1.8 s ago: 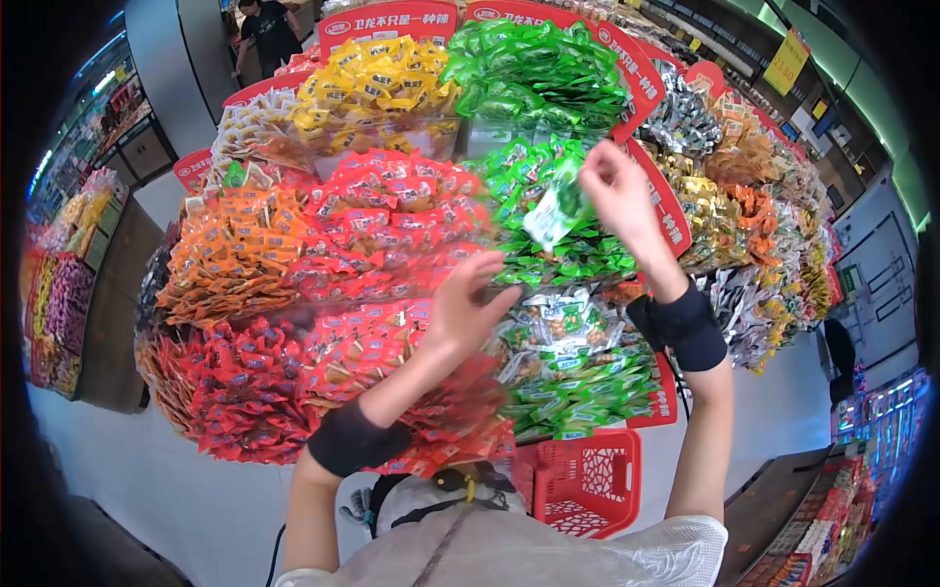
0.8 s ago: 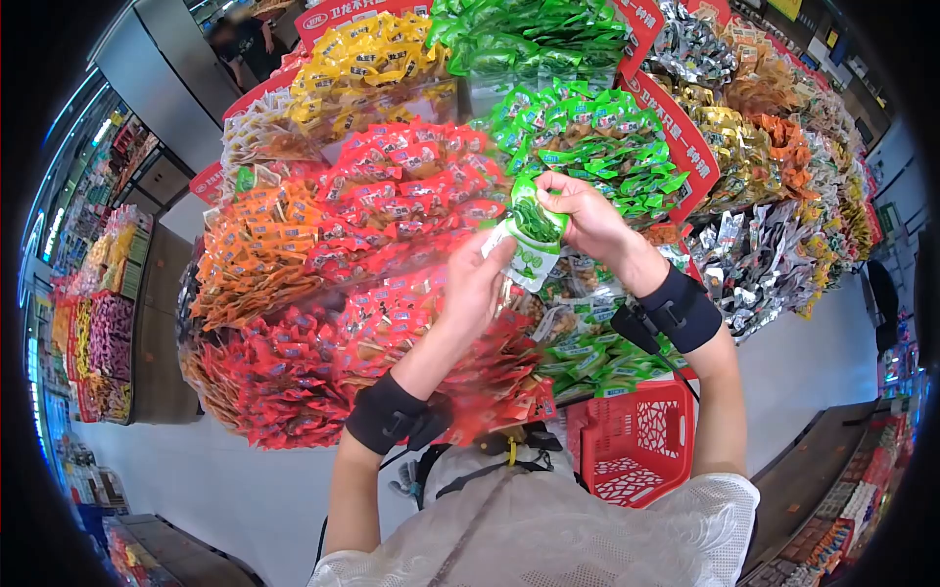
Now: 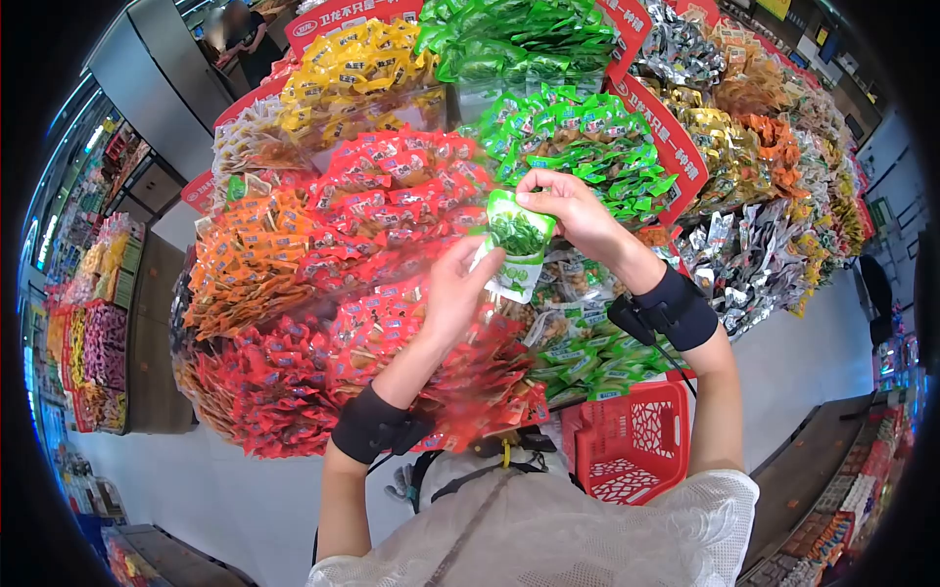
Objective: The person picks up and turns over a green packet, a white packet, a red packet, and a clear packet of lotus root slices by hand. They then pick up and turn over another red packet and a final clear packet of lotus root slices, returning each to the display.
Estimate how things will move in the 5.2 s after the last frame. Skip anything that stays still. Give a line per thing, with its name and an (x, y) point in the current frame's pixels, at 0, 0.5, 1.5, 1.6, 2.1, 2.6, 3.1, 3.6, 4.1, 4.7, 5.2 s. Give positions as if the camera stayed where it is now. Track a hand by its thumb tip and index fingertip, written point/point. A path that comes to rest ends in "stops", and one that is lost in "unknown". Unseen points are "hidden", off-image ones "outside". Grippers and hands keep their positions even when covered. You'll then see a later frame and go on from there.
green and white snack packet: (514, 245) (481, 262) (491, 259) (489, 258) (485, 264) (464, 270) (457, 266) (428, 283) (405, 293) (392, 276) (413, 281)
left hand: (499, 254)/(501, 239) (465, 270)/(463, 254) (472, 267)/(469, 252) (470, 268)/(467, 252) (466, 274)/(464, 259) (447, 279)/(448, 265) (442, 277)/(443, 263) (415, 295)/(416, 281) (394, 305)/(392, 292) (387, 297)/(381, 291) (409, 303)/(405, 301)
right hand: (522, 198)/(517, 202) (562, 122)/(559, 119) (598, 50)/(597, 46) (600, 48)/(597, 46) (596, 57)/(595, 49) (553, 48)/(554, 50) (547, 46)/(549, 47) (508, 46)/(519, 44) (468, 62)/(462, 63) (385, 194)/(371, 185) (400, 276)/(415, 274)

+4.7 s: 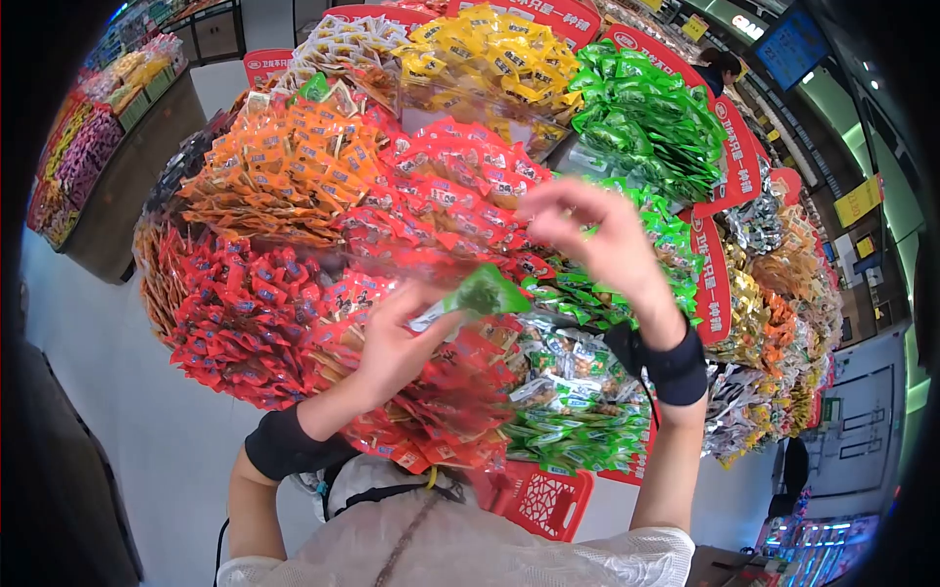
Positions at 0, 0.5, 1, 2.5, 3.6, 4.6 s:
green and white snack packet: (473, 298) (492, 315) (510, 365) (500, 330) (506, 359) (511, 367)
left hand: (457, 316)/(452, 305) (478, 334)/(471, 328) (494, 361)/(490, 358) (479, 332)/(478, 315) (491, 341)/(491, 325) (493, 351)/(499, 341)
right hand: (535, 230)/(525, 210) (487, 306)/(493, 308) (506, 318)/(497, 330) (484, 360)/(483, 330) (517, 349)/(512, 322) (531, 342)/(513, 332)

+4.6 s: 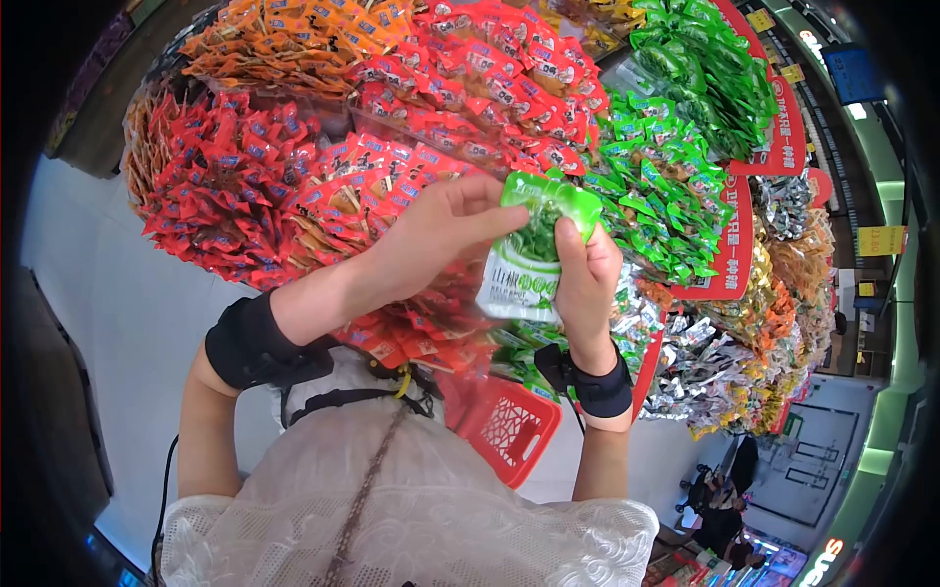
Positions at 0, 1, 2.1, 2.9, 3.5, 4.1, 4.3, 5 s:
green and white snack packet: (535, 247) (529, 228) (789, 132) (764, 102) (752, 95) (743, 91) (740, 85) hidden
left hand: (518, 220)/(524, 214) (488, 270)/(501, 239) (470, 236)/(489, 196) (475, 227)/(489, 190) (472, 226)/(488, 190) (453, 217)/(467, 183) (438, 211)/(450, 177) (376, 224)/(386, 192)
right hand: (565, 220)/(545, 206) (558, 232)/(557, 205) (788, 131)/(791, 129) (767, 96)/(771, 89) (754, 98)/(751, 87) (751, 98)/(746, 88) (750, 97)/(741, 86) (804, 79)/(815, 79)

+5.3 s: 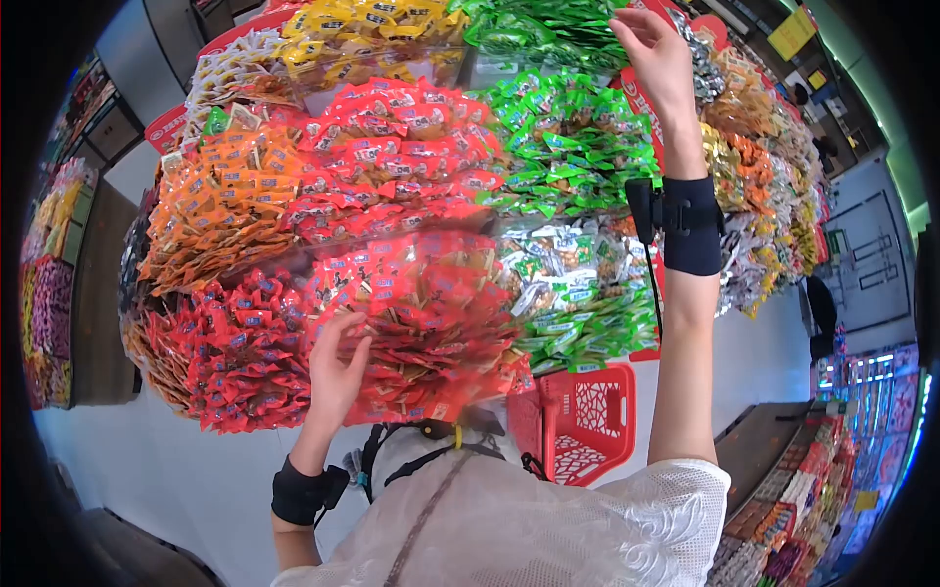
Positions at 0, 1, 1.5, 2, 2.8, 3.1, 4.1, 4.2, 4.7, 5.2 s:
white and clear peanut packet: hidden hidden hidden (593, 263) (568, 255) (473, 354) (466, 361) (467, 361) (485, 358) (603, 248)
left hand: (369, 341)/(362, 316) (348, 371)/(346, 345) (331, 384)/(330, 362) (348, 369)/(346, 347) (376, 367)/(369, 343) (446, 368)/(446, 341) (443, 373)/(443, 365) (443, 375)/(443, 367) (436, 391)/(433, 375) (408, 387)/(401, 368)
right hand: (610, 20)/(617, 10) (485, 256)/(486, 258) (459, 303)/(464, 300) (594, 246)/(597, 238) (568, 261)/(571, 243) (486, 343)/(479, 323) (485, 338)/(489, 343) (486, 338)/(490, 344) (507, 351)/(495, 326) (608, 252)/(604, 237)

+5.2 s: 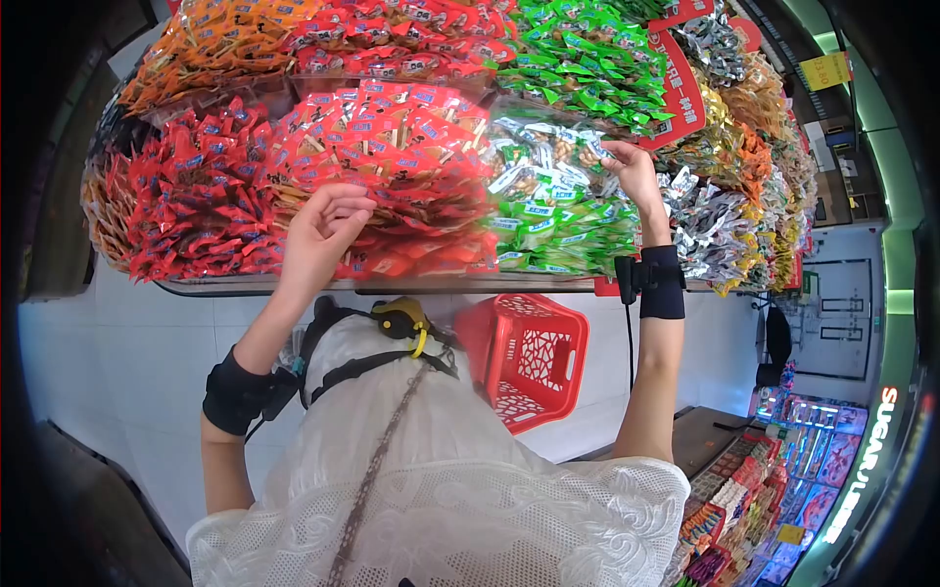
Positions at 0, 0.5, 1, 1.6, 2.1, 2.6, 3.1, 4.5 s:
white and clear peanut packet: (598, 154) (592, 155) (583, 159) (576, 160) (568, 160) (571, 141) (576, 145) (481, 200)
left hand: (362, 214)/(361, 192) (362, 216)/(363, 194) (369, 214)/(370, 192) (374, 210)/(375, 187) (383, 208)/(386, 186) (367, 209)/(370, 187) (371, 209)/(373, 190) (457, 215)/(456, 203)
right hand: (602, 158)/(601, 145) (598, 163)/(598, 150) (583, 162)/(583, 148) (585, 171)/(577, 155) (564, 169)/(565, 161) (579, 142)/(579, 131) (575, 154)/(585, 136) (496, 190)/(494, 168)

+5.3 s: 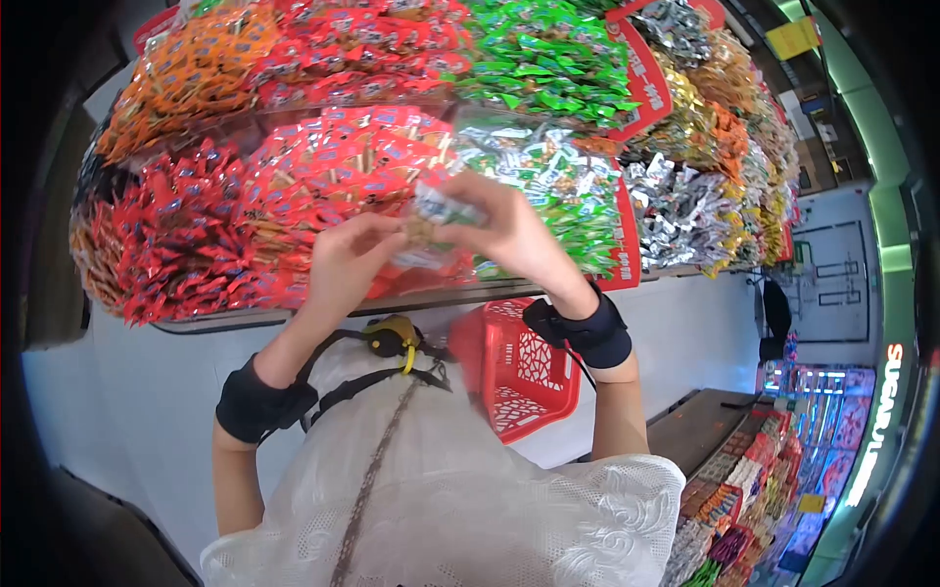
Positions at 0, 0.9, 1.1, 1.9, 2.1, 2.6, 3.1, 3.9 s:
white and clear peanut packet: (435, 226) (592, 164) (588, 164) (569, 172) (572, 171) (566, 176) (555, 177) (581, 168)
left hand: (401, 240)/(403, 227) (368, 247)/(372, 217) (369, 246)/(374, 216) (376, 246)/(381, 217) (377, 245)/(382, 218) (383, 246)/(388, 218) (386, 246)/(391, 216) (361, 254)/(366, 225)
right hand: (442, 231)/(438, 201) (594, 173)/(593, 151) (590, 173)/(589, 152) (572, 184)/(566, 163) (574, 182)/(569, 161) (570, 183)/(565, 162) (563, 189)/(559, 165) (627, 147)/(635, 139)

